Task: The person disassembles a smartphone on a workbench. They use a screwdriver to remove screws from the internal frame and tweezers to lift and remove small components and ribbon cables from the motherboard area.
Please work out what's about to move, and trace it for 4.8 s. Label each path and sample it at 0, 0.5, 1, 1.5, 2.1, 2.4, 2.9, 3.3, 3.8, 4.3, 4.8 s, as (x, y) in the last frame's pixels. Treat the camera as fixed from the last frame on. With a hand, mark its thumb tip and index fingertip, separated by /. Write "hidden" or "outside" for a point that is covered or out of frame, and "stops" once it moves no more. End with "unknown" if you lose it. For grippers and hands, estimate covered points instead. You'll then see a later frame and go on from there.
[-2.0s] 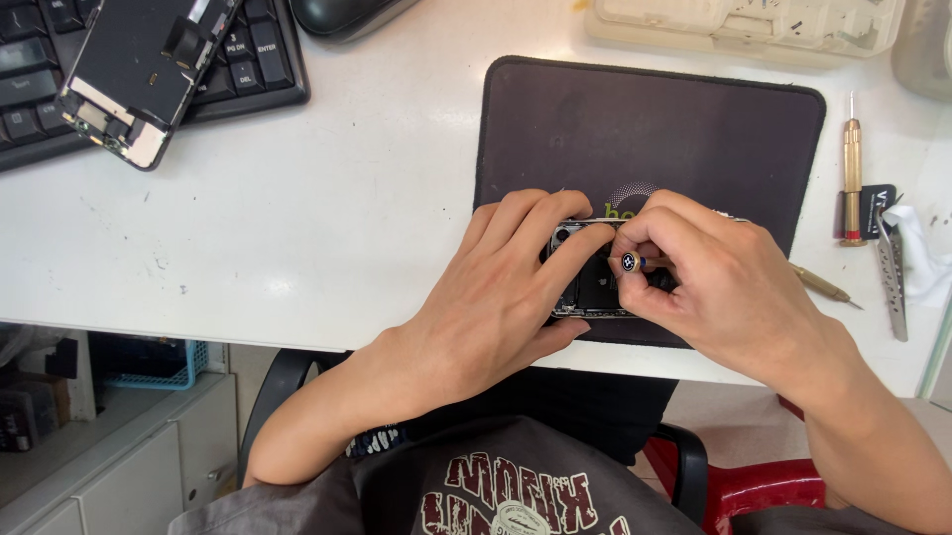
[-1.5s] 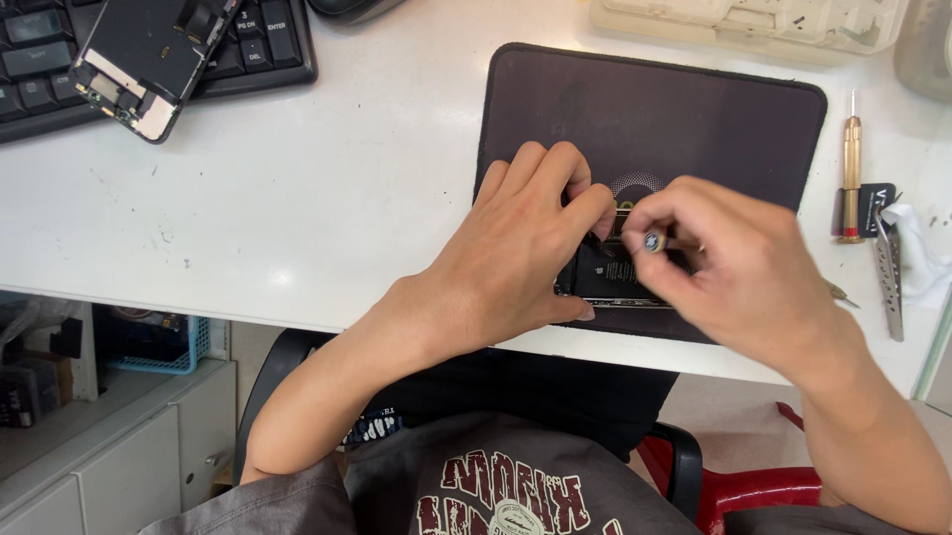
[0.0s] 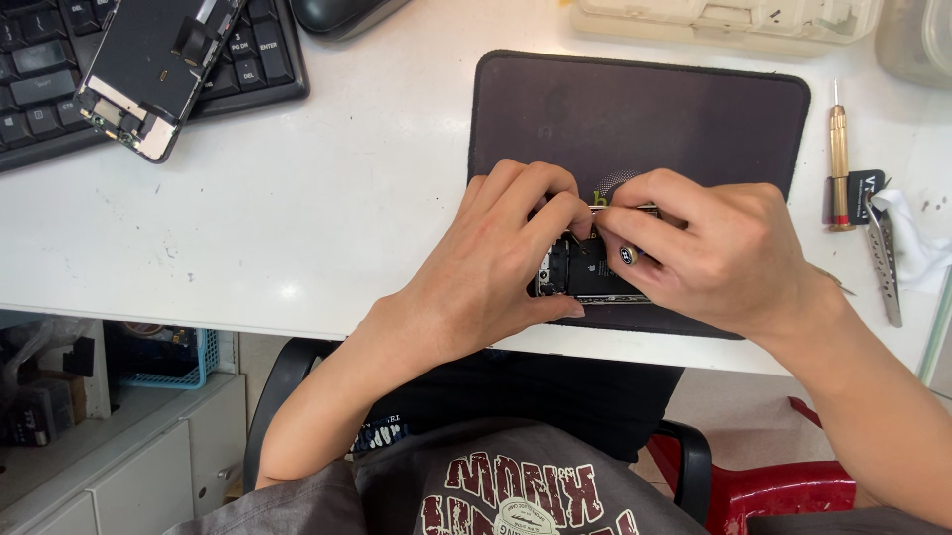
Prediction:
opened smartphone body: (632, 256) (634, 254) (636, 249) (632, 241) (636, 235) stops
gold screwdriver with blue ring: (637, 253) (634, 243) (632, 253) (638, 257) (643, 265) (653, 258) (647, 232) (646, 251) (657, 230) (669, 214) (670, 216)
left hand: (573, 314)/(584, 235) (574, 313)/(586, 230) (573, 306)/(587, 184) (571, 306)/(582, 180) stops
right hand: (617, 227)/(616, 222) (611, 224)/(607, 209) (607, 229)/(600, 215) (611, 230)/(605, 218) (606, 241)/(608, 214) (624, 242)/(614, 216) (613, 214)/(617, 192) (608, 233)/(610, 205) (613, 229)/(609, 204) (612, 230)/(604, 209) (613, 234)/(607, 214)

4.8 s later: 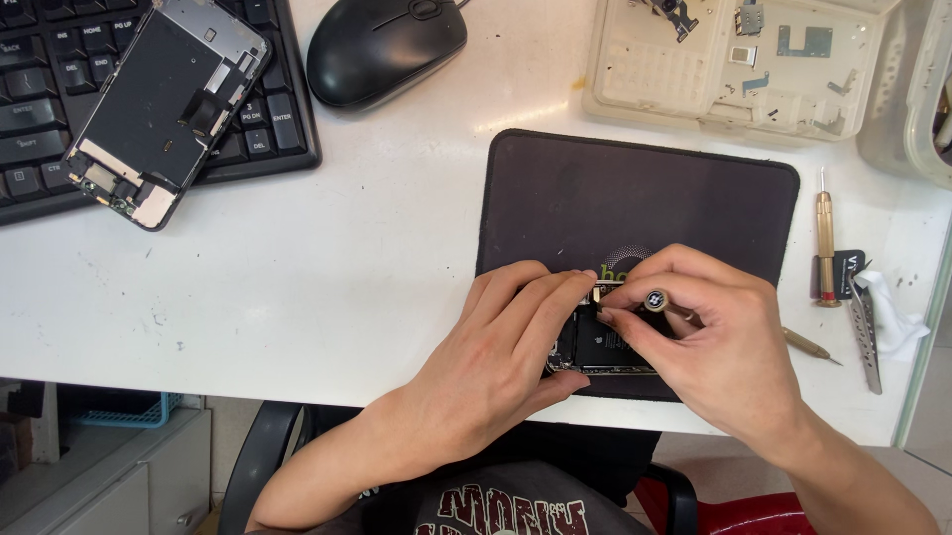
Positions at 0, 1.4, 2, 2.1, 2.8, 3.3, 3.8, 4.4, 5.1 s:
gold screwdriver with blue ring: (666, 306) (752, 329) (715, 330) (692, 343) (675, 324) (611, 370) (618, 387) (621, 391) (612, 368)
left hand: (576, 391)/(588, 276) (578, 381)/(613, 302) (583, 384)/(605, 308) (582, 385)/(602, 307) (576, 384)/(576, 290) (557, 384)/(563, 281) (568, 395)/(561, 287) (565, 371)/(552, 295) (559, 391)/(559, 283)
right hand: (612, 318)/(607, 299) (703, 309)/(708, 291) (671, 314)/(669, 294) (649, 324)/(650, 303) (628, 317)/(633, 300) (562, 357)/(584, 318) (578, 353)/(591, 333) (580, 359)/(588, 343) (568, 354)/(583, 332)

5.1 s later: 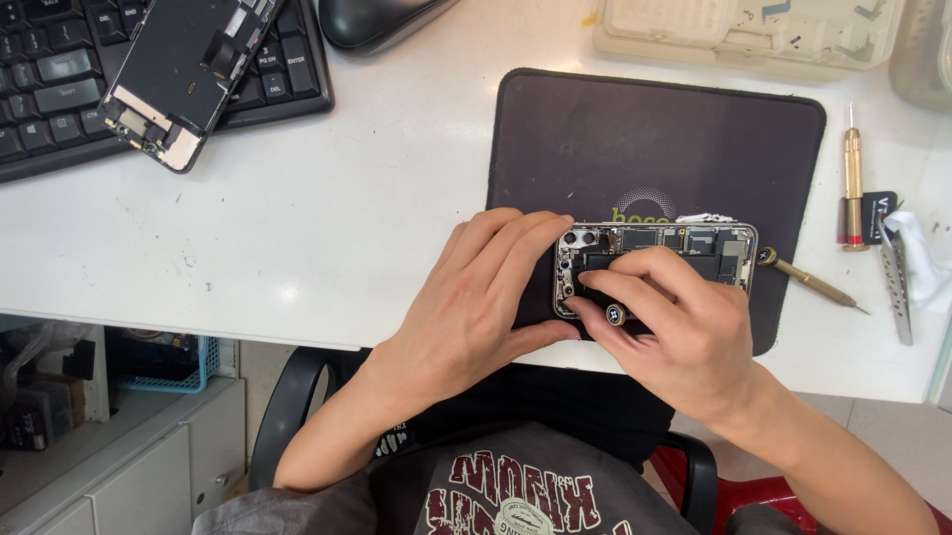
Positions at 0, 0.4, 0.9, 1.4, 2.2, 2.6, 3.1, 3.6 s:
gold screwdriver with blue ring: (623, 317) (626, 334) (661, 318) (684, 336) (637, 354) (670, 360) (543, 269) (718, 216)
front camera module with ribbon cables: (568, 276) (577, 276) (580, 273) (592, 296) (528, 313) (489, 266) (488, 265) (637, 178)
left hand: (566, 338)/(564, 220) (570, 334)/(565, 220) (571, 322)/(564, 217) (566, 327)/(562, 231) (531, 346)/(549, 330) (503, 374)/(515, 351) (496, 396)/(493, 370) (512, 387)/(510, 359)
right hand: (578, 304)/(593, 279) (587, 301)/(601, 283) (589, 296)/(607, 281) (616, 317)/(625, 304) (565, 349)/(563, 333) (591, 339)/(584, 319) (532, 271)/(508, 253) (685, 170)/(666, 170)

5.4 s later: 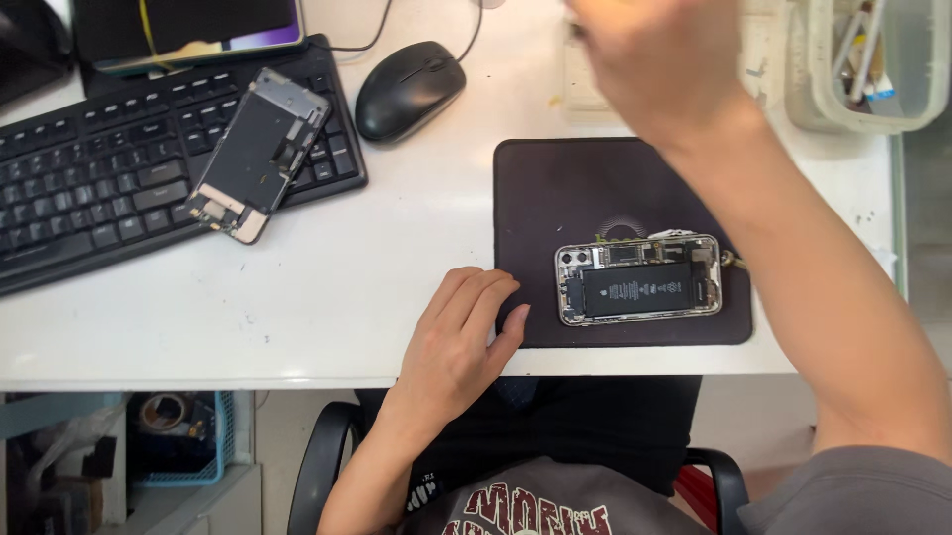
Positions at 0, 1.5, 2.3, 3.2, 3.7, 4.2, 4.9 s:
gold screwdriver with blue ring: hidden (650, 285) (656, 263) (660, 261) (656, 267) (632, 280) (631, 280)
left hand: (520, 310)/(513, 284) (598, 325)/(585, 235) (595, 320)/(578, 235) (610, 304)/(590, 229) (593, 322)/(574, 218) (589, 325)/(568, 221) (582, 325)/(559, 224)

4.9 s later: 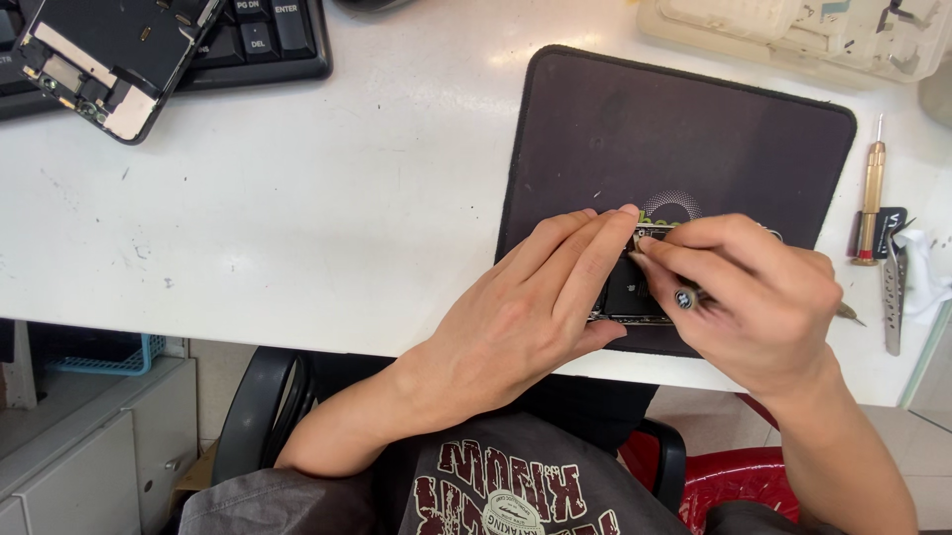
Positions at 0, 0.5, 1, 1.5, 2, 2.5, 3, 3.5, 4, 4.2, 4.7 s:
opened smartphone body: (680, 278) (690, 279) (691, 282) (689, 282) (672, 296) (665, 301) stops
gold screwdriver with blue ring: (696, 299) (734, 257) (740, 246) (739, 303) (809, 328) (730, 327) (717, 328) stops
left hand: (616, 339)/(625, 210) (622, 340)/(637, 212) (624, 342)/(640, 217) (625, 344)/(641, 220) (599, 362)/(619, 240) (604, 300)/(633, 254) (598, 296)/(626, 262) (594, 299)/(624, 262) (596, 290)/(626, 260) (607, 287)/(627, 261) (605, 282)/(630, 261)
right hand: (651, 252)/(653, 241) (657, 260)/(655, 246) (666, 242)/(670, 236) (691, 252)/(700, 237) (758, 298)/(775, 268) (679, 304)/(669, 282) (680, 302)/(681, 281) (684, 301)/(680, 280) (684, 300)/(678, 281) (684, 300)/(679, 280) (645, 337)/(693, 254)

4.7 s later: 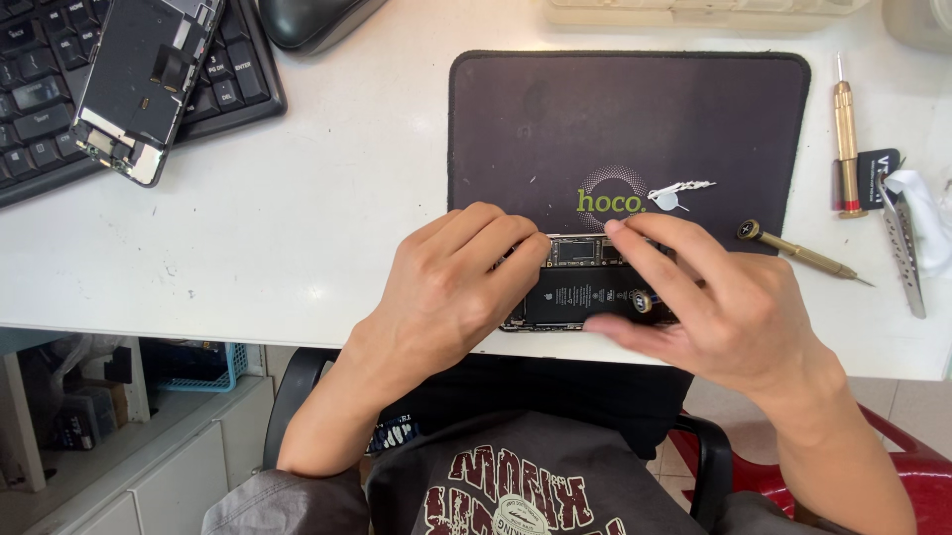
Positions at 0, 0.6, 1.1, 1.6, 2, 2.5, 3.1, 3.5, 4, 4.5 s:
gold screwdriver with blue ring: (652, 300) (642, 293) (805, 324) (738, 290) (650, 309) (621, 284) (614, 282) (617, 303) (632, 303) (758, 276)
left hand: (528, 267)/(538, 243) (538, 245)/(535, 237) (537, 240)/(532, 238) (536, 245)/(532, 238) (537, 243)/(531, 238) (536, 248)/(527, 241) (535, 250)/(528, 241) (530, 266)/(530, 244) (526, 284)/(535, 252) (545, 360)/(506, 231)
right hand: (591, 319)/(621, 231) (573, 333)/(608, 234) (889, 332)/(728, 273) (698, 268)/(720, 266) (631, 306)/(632, 289) (594, 278)/(583, 265) (586, 274)/(579, 258) (582, 313)/(578, 275) (609, 309)/(601, 283) (741, 260)/(731, 247)

